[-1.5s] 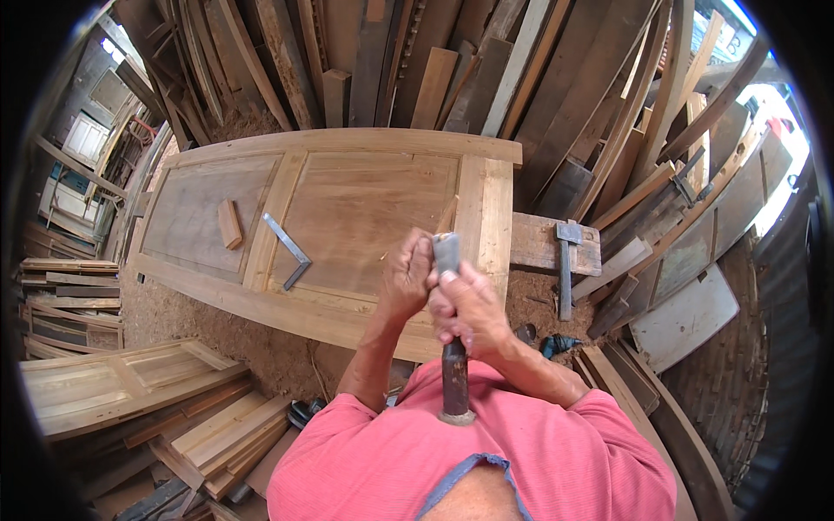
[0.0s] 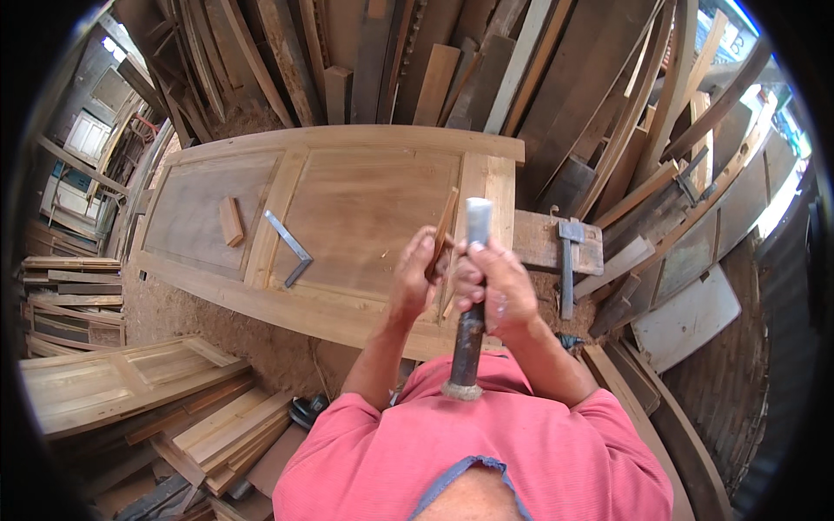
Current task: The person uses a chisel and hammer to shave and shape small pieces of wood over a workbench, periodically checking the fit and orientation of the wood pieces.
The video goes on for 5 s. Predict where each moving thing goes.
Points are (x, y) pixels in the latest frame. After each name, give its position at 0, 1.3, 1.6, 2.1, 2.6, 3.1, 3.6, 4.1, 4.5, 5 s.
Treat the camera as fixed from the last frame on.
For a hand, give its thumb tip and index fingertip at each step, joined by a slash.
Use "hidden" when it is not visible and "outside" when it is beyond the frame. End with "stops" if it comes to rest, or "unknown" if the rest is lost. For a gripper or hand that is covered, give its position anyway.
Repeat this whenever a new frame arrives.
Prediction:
wide chisel with dark handle: (472, 300) (463, 330) (562, 311) (445, 322) (518, 296) (477, 316) (436, 327) (484, 317) (443, 322) (434, 326)
thin wooden peg: (443, 229) (451, 249) (449, 234) (447, 209) (432, 297) (450, 282) (432, 226) (425, 299) (439, 227) (428, 221)
left hand: (428, 236)/(446, 245) (438, 268)/(441, 274) (428, 335)/(430, 337) (427, 209)/(437, 227) (427, 296)/(433, 317) (444, 285)/(446, 299) (417, 235)/(431, 245) (419, 311)/(422, 326) (414, 246)/(421, 257) (406, 236)/(416, 254)
right hand: (475, 245)/(466, 248) (458, 284)/(447, 292) (576, 275)/(566, 275) (436, 272)/(424, 278) (533, 250)/(522, 252) (476, 271)/(468, 277) (427, 279)/(419, 282) (487, 274)/(478, 279) (429, 273)/(423, 279) (423, 276)/(416, 281)

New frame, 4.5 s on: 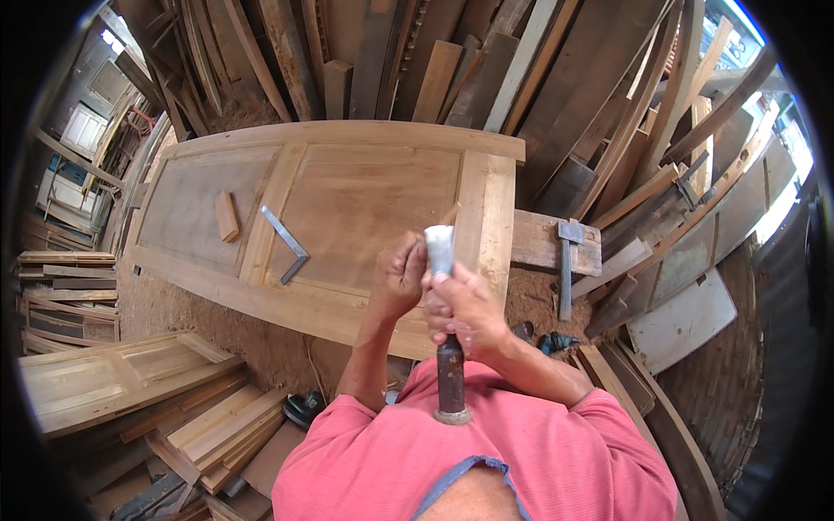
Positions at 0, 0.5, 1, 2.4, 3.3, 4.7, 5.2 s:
wide chisel with dark handle: (447, 326) (438, 329) (486, 288) (452, 327) (509, 273) (449, 331) (530, 307)
thin wooden peg: (443, 227) (432, 220) (442, 285) (444, 219) (465, 273) (451, 207) (465, 319)
left hand: (417, 246)/(424, 257) (409, 235)/(419, 253) (425, 279)/(441, 303) (418, 233)/(437, 257) (453, 267)/(465, 290) (429, 218)/(439, 249) (446, 313)/(447, 338)
right hand: (434, 275)/(427, 281) (427, 278)/(420, 283) (462, 256)/(458, 260) (444, 271)/(435, 274) (493, 234)/(492, 241) (436, 280)/(426, 292) (540, 279)/(529, 282)

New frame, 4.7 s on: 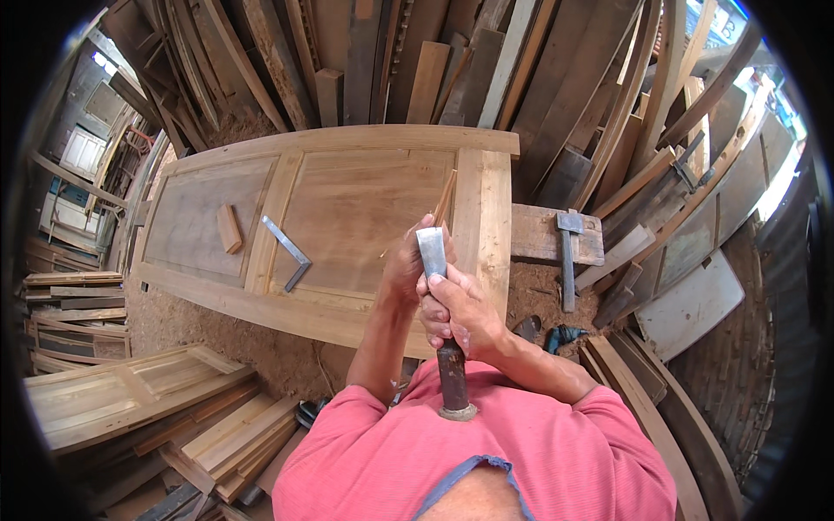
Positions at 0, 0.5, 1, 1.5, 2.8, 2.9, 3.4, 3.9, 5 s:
wide chisel with dark handle: (446, 326) (520, 296) (511, 261) (467, 294) (480, 318) (487, 315) (489, 261) (446, 322) (456, 317)
thin wooden peg: (443, 204) (465, 315) (463, 265) (447, 231) (445, 274) (431, 271) (452, 257) (443, 212) (442, 229)
left hand: (422, 216)/(434, 246) (446, 309)/(448, 334) (446, 258)/(461, 277) (436, 216)/(450, 237) (427, 261)/(431, 289) (415, 271)/(421, 301) (434, 249)/(452, 275) (418, 226)/(427, 248) (434, 241)/(438, 247)
right hand: (430, 276)/(422, 288) (529, 268)/(518, 271) (486, 239)/(488, 236) (474, 236)/(456, 234) (480, 261)/(468, 274) (491, 263)/(478, 269) (468, 224)/(465, 230) (435, 266)/(423, 271) (452, 256)/(438, 258)

